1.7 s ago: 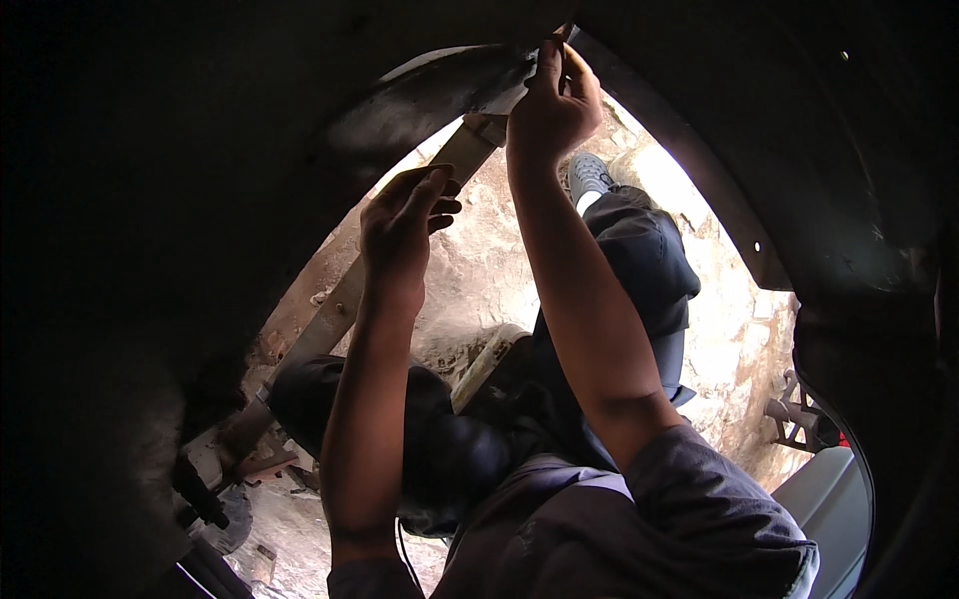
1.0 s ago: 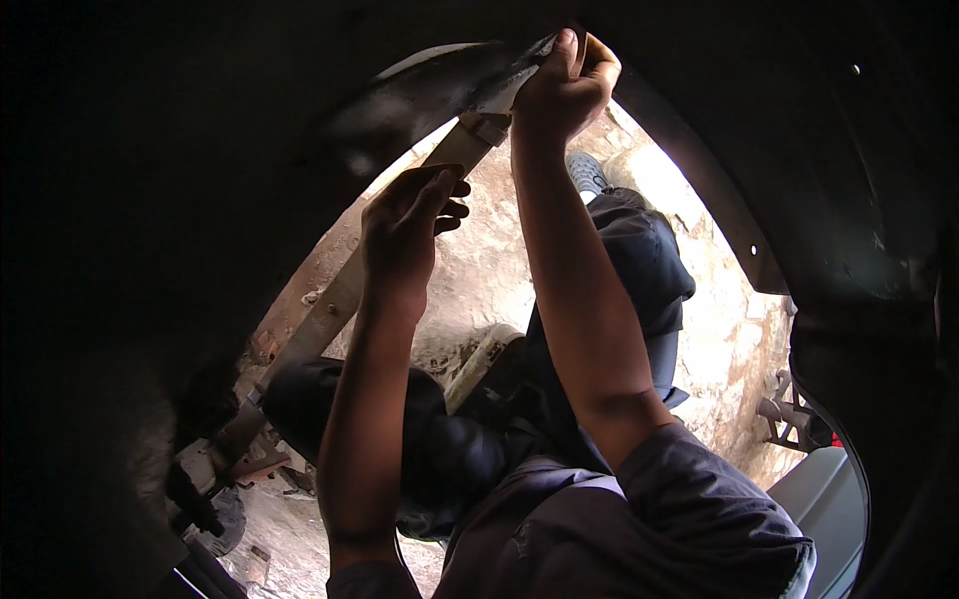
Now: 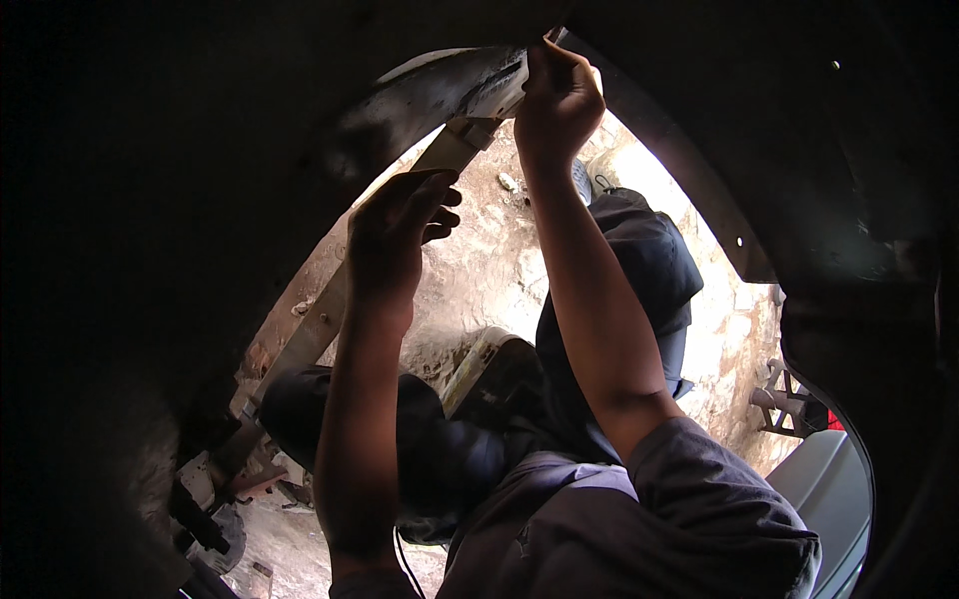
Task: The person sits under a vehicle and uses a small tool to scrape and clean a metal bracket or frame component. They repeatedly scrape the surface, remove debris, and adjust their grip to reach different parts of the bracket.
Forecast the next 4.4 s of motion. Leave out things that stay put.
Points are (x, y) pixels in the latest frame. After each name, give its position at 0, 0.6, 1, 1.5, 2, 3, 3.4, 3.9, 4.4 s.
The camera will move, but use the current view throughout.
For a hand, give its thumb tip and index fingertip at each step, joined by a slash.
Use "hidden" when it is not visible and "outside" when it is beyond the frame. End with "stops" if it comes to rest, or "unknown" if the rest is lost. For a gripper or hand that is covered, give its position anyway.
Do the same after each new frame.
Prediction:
small folded reddish-brown sandpaper: (544, 43) (569, 38) (526, 66) (524, 79) (532, 77) (501, 211) (499, 221) (501, 210) (510, 213)
left hand: (441, 179)/(454, 175) (432, 182)/(446, 177) (443, 178)/(454, 173) (459, 162)/(465, 160) (447, 155)/(454, 158) (462, 193)/(461, 178) (472, 220)/(460, 180) (489, 217)/(471, 183) (493, 226)/(487, 199)
right hand: (538, 49)/(547, 49) (563, 43)/(566, 43) (527, 71)/(534, 69) (518, 83)/(520, 81) (539, 73)/(532, 74) (484, 232)/(482, 199) (505, 214)/(499, 204) (510, 217)/(496, 202) (513, 221)/(499, 207)

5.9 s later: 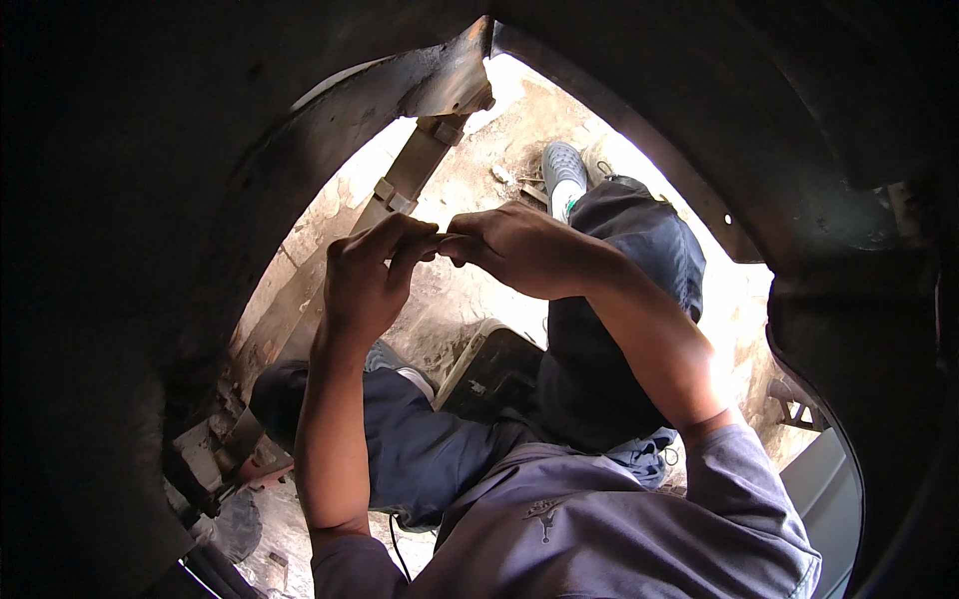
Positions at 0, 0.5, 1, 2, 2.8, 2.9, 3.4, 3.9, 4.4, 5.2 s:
small folded reddish-brown sandpaper: (442, 240) (440, 234) (441, 243) (449, 145) (505, 100) (511, 86) (476, 106) (470, 94) (456, 105) (452, 89)
left hand: (425, 234)/(429, 229) (442, 239)/(439, 234) (447, 256)/(452, 267) (445, 159)/(442, 158) (443, 150)/(432, 137) (441, 148)/(433, 138) (417, 139)/(421, 138) (412, 159)/(413, 154) (426, 168)/(426, 156) (420, 170)/(420, 162)
right hand: (441, 249)/(453, 248) (454, 236)/(445, 219) (462, 252)/(447, 235) (456, 140)/(441, 132) (503, 91)/(494, 83) (508, 82)/(496, 78) (473, 92)/(476, 80) (465, 88)/(473, 80) (458, 100)/(469, 89) (457, 91)/(464, 81)

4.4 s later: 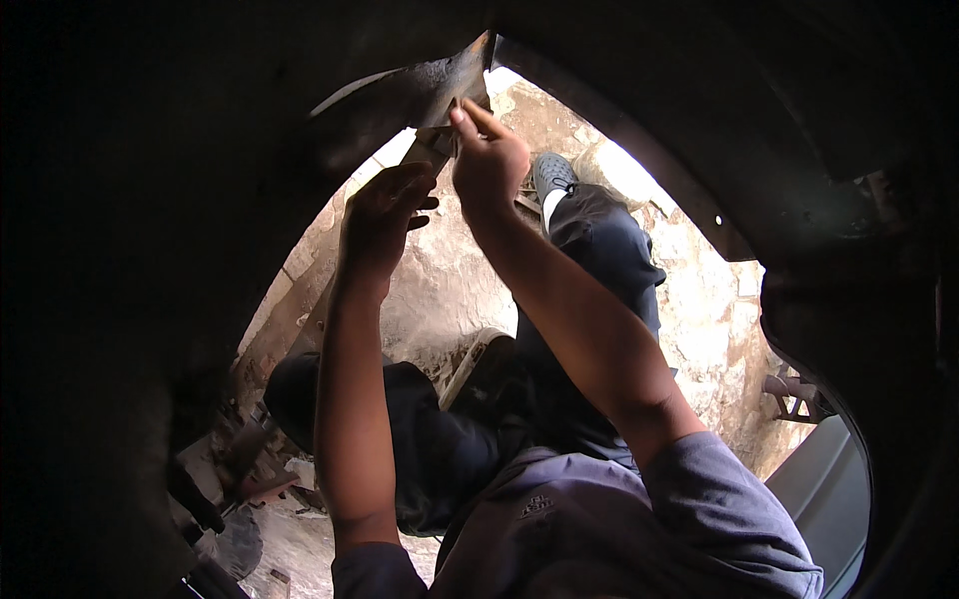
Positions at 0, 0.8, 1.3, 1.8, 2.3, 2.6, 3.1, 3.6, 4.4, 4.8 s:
small folded reddish-brown sandpaper: (454, 117) (451, 101) (446, 100) (450, 117) (499, 79) (483, 101) (484, 96) (477, 103) (500, 116) (459, 177)
left hand: (429, 178)/(427, 167) (422, 180)/(421, 173) (420, 173)/(424, 166) (412, 179)/(410, 171) (448, 163)/(448, 157) (458, 155)/(460, 152) (449, 153)/(448, 151) (446, 158)/(446, 153) (432, 168)/(430, 165) (455, 185)/(452, 181)
right hand: (457, 112)/(467, 102) (456, 103)/(463, 93) (447, 106)/(454, 98) (452, 108)/(454, 100) (498, 82)/(499, 77) (484, 99)/(486, 98) (487, 87)/(485, 88) (480, 89)/(476, 92) (509, 99)/(495, 98) (455, 165)/(458, 162)

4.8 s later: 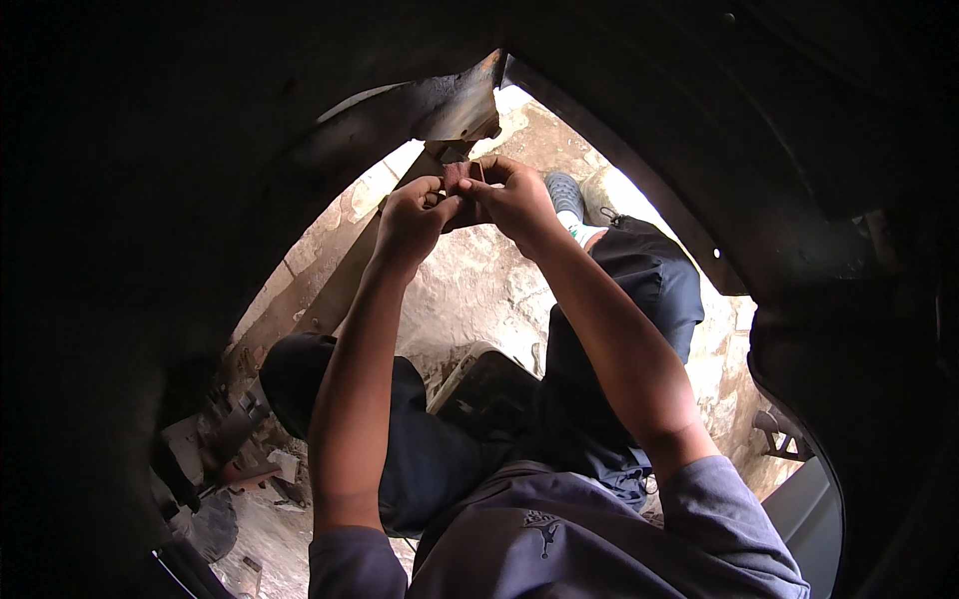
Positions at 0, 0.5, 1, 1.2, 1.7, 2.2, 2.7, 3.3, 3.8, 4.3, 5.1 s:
small folded reddish-brown sandpaper: (463, 192) (449, 205) (427, 216) (423, 213) (456, 171) (437, 151) (434, 149) (443, 143) (441, 144) (443, 139) (446, 150)
left hand: (459, 200)/(456, 195) (443, 211)/(431, 212) (431, 224)/(409, 231) (429, 217)/(409, 224) (443, 212)/(428, 193) (382, 211)/(402, 190) (373, 227)/(390, 189) (368, 225)/(389, 210) (365, 230)/(343, 187) (366, 212)/(364, 192) (379, 198)/(358, 180)
right hand: (460, 180)/(463, 177) (445, 191)/(458, 179) (410, 211)/(418, 219) (419, 191)/(420, 207) (469, 140)/(451, 150) (465, 136)/(439, 149) (476, 133)/(450, 134) (473, 135)/(450, 133) (473, 136)/(449, 136) (469, 133)/(443, 129) (471, 130)/(450, 138)

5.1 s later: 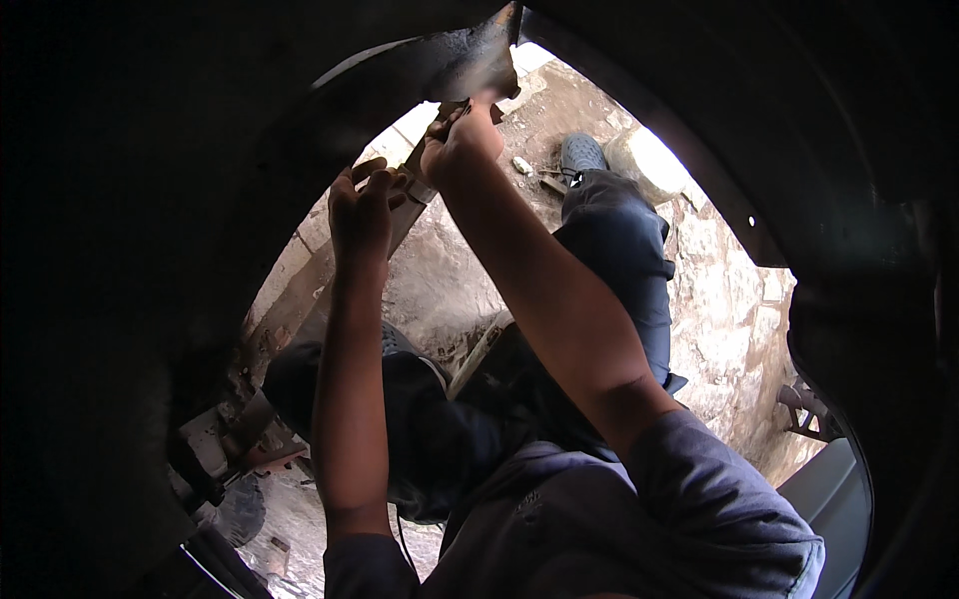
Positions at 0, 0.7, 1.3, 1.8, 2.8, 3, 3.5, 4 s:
small folded reddish-brown sandpaper: (462, 114) (465, 110) (466, 112) (469, 113) (475, 249) (489, 234) (486, 167) (475, 106)
left hand: (393, 167)/(369, 150) (361, 179)/(364, 157) (370, 184)/(371, 150) (374, 181)/(377, 148) (446, 192)/(453, 194) (467, 186)/(469, 186) (483, 154)/(494, 152) (503, 98)/(478, 105)
right hand: (488, 92)/(465, 101) (490, 84)/(468, 95) (485, 89)/(461, 101) (485, 94)/(461, 107) (452, 225)/(460, 215) (474, 226)/(483, 214) (490, 226)/(500, 176) (559, 197)/(571, 155)

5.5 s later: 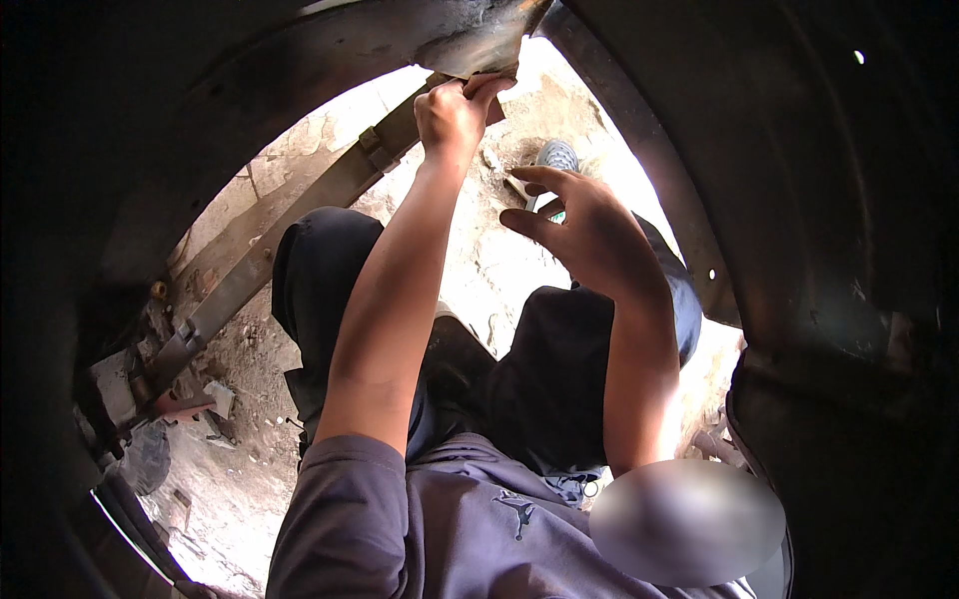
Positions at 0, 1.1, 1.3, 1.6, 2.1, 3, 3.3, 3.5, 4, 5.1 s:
small folded reddish-brown sandpaper: (487, 99) (382, 201) (372, 211) (377, 190) (380, 206) (432, 144) hidden hidden hidden hidden
left hand: (511, 84)/(490, 84) (389, 189)/(397, 191) (370, 193)/(379, 195) (366, 180)/(377, 187) (381, 195)/(384, 200) (387, 175)/(394, 172) (381, 165)/(390, 165) (371, 168)/(380, 165) (358, 173)/(367, 171) (364, 168)/(372, 168)
right hand: (508, 220)/(527, 175) (378, 222)/(390, 178) (367, 233)/(373, 195) (379, 203)/(374, 183) (394, 223)/(393, 217) (411, 143)/(429, 152) (395, 136)/(454, 139) (393, 130)/(463, 127) (390, 125)/(445, 134) (391, 130)/(441, 141)

